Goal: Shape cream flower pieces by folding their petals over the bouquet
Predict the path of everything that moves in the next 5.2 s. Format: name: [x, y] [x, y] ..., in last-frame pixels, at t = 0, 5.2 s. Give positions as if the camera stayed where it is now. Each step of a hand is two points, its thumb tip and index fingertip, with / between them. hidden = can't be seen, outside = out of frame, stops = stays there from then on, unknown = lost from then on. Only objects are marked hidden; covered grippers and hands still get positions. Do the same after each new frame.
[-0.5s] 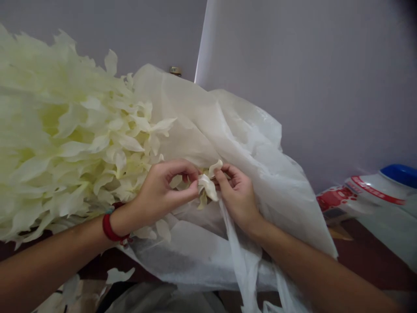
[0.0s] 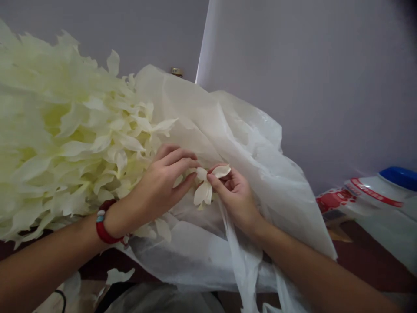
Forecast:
left hand: [195, 171]/[201, 168] [191, 231]/[192, 254]
right hand: [207, 172]/[210, 173] [198, 179]/[196, 177]

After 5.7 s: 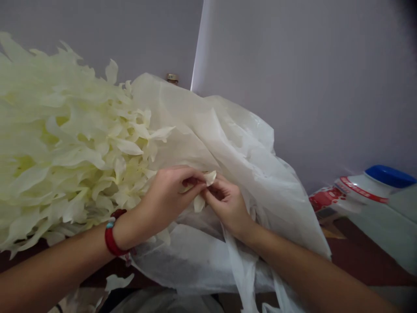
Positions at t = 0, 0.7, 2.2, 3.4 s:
left hand: [204, 183]/[207, 185] [207, 187]/[206, 187] [201, 190]/[201, 197] unknown
right hand: [197, 186]/[191, 187] [203, 194]/[190, 195] [203, 194]/[200, 192] [205, 172]/[210, 180]

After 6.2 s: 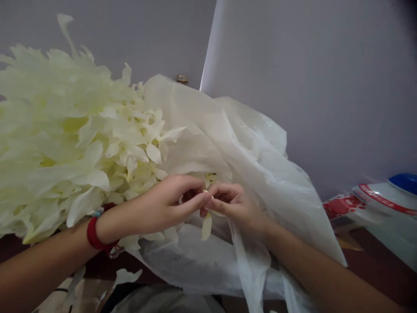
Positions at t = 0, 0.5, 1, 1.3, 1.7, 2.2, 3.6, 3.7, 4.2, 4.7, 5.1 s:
cream three-petal flower piece: [207, 213] [220, 227] [213, 224] [208, 218] [219, 227] [210, 224] [213, 189] [208, 199] [215, 221] [214, 225] [222, 225]
left hand: [216, 195]/[202, 214] [215, 198]/[202, 217] [210, 201]/[195, 216] [206, 199]/[190, 212] [208, 199]/[187, 210] [208, 201]/[187, 211] [212, 188]/[204, 189] [213, 189]/[201, 200] [211, 195]/[194, 212] [217, 202]/[186, 208] [214, 193]/[195, 210]
right hand: [205, 200]/[205, 210] [208, 203]/[211, 217] [198, 212]/[210, 215] [195, 208]/[206, 213] [204, 198]/[205, 217] [199, 206]/[209, 222] [215, 180]/[212, 194] [206, 190]/[207, 204] [203, 197]/[210, 220] [204, 204]/[215, 225] [200, 204]/[205, 218]

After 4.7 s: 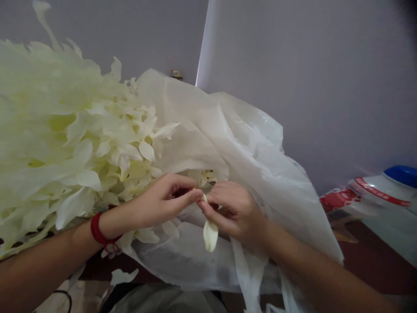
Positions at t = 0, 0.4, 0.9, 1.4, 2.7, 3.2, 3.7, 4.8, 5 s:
cream three-petal flower piece: [209, 223] [217, 222] [210, 221] [199, 200] [199, 207] [209, 187] [199, 211] [201, 210] [210, 207]
left hand: [212, 199]/[180, 206] [209, 190]/[190, 209] [206, 195]/[181, 209] [199, 183]/[177, 198] [205, 193]/[191, 216] [200, 186]/[188, 199] [208, 193]/[185, 207] [199, 184]/[193, 204] [196, 191]/[205, 189]
right hand: [200, 202]/[211, 223] [194, 202]/[201, 216] [201, 200]/[221, 218] [195, 190]/[193, 197] [201, 209]/[196, 214] [210, 174]/[203, 185] [196, 199]/[201, 217] [196, 199]/[189, 214] [199, 191]/[199, 206]

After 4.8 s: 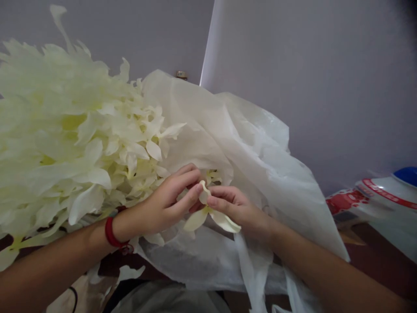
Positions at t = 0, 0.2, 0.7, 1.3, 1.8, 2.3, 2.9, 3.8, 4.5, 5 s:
cream three-petal flower piece: [208, 209] [216, 206] [216, 198] [216, 200] [219, 199] [219, 201] [218, 183] [211, 222] [211, 199] [209, 199]
left hand: [205, 183]/[199, 202] [202, 190]/[211, 189] [206, 191]/[204, 198] [211, 192]/[195, 205] [207, 195]/[194, 208] [211, 195]/[188, 209] [204, 186]/[184, 205] [210, 196]/[199, 209] [212, 187]/[207, 189] [214, 185]/[208, 189]
right hand: [203, 197]/[195, 212] [206, 190]/[204, 205] [205, 193]/[209, 202] [205, 197]/[216, 211] [200, 197]/[202, 203] [203, 195]/[213, 211] [223, 169]/[213, 173] [210, 193]/[209, 221] [206, 189]/[199, 180] [206, 190]/[196, 183]

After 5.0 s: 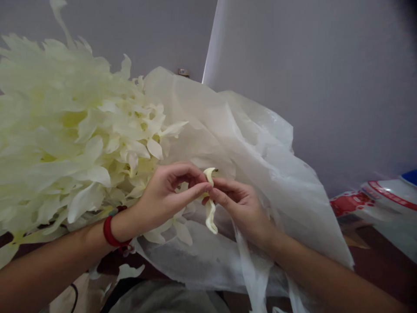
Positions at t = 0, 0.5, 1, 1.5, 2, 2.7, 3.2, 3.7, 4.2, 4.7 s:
cream three-petal flower piece: [210, 199] [208, 194] [217, 190] [217, 201] [206, 184] [204, 186] [209, 185] [213, 191] [211, 192] [216, 188]
left hand: [216, 185]/[209, 188] [210, 189]/[207, 192] [208, 195]/[211, 198] [214, 205]/[216, 190] [209, 180]/[200, 184] [214, 185]/[205, 191] [205, 191]/[206, 196] [207, 196]/[211, 203] [203, 198]/[205, 204] [212, 194]/[207, 192]
right hand: [207, 189]/[197, 183] [203, 195]/[200, 183] [216, 176]/[213, 191] [210, 181]/[207, 192] [206, 195]/[208, 177] [206, 191]/[206, 179] [206, 192]/[206, 183] [214, 182]/[213, 188] [210, 181]/[210, 185] [215, 186]/[214, 186]

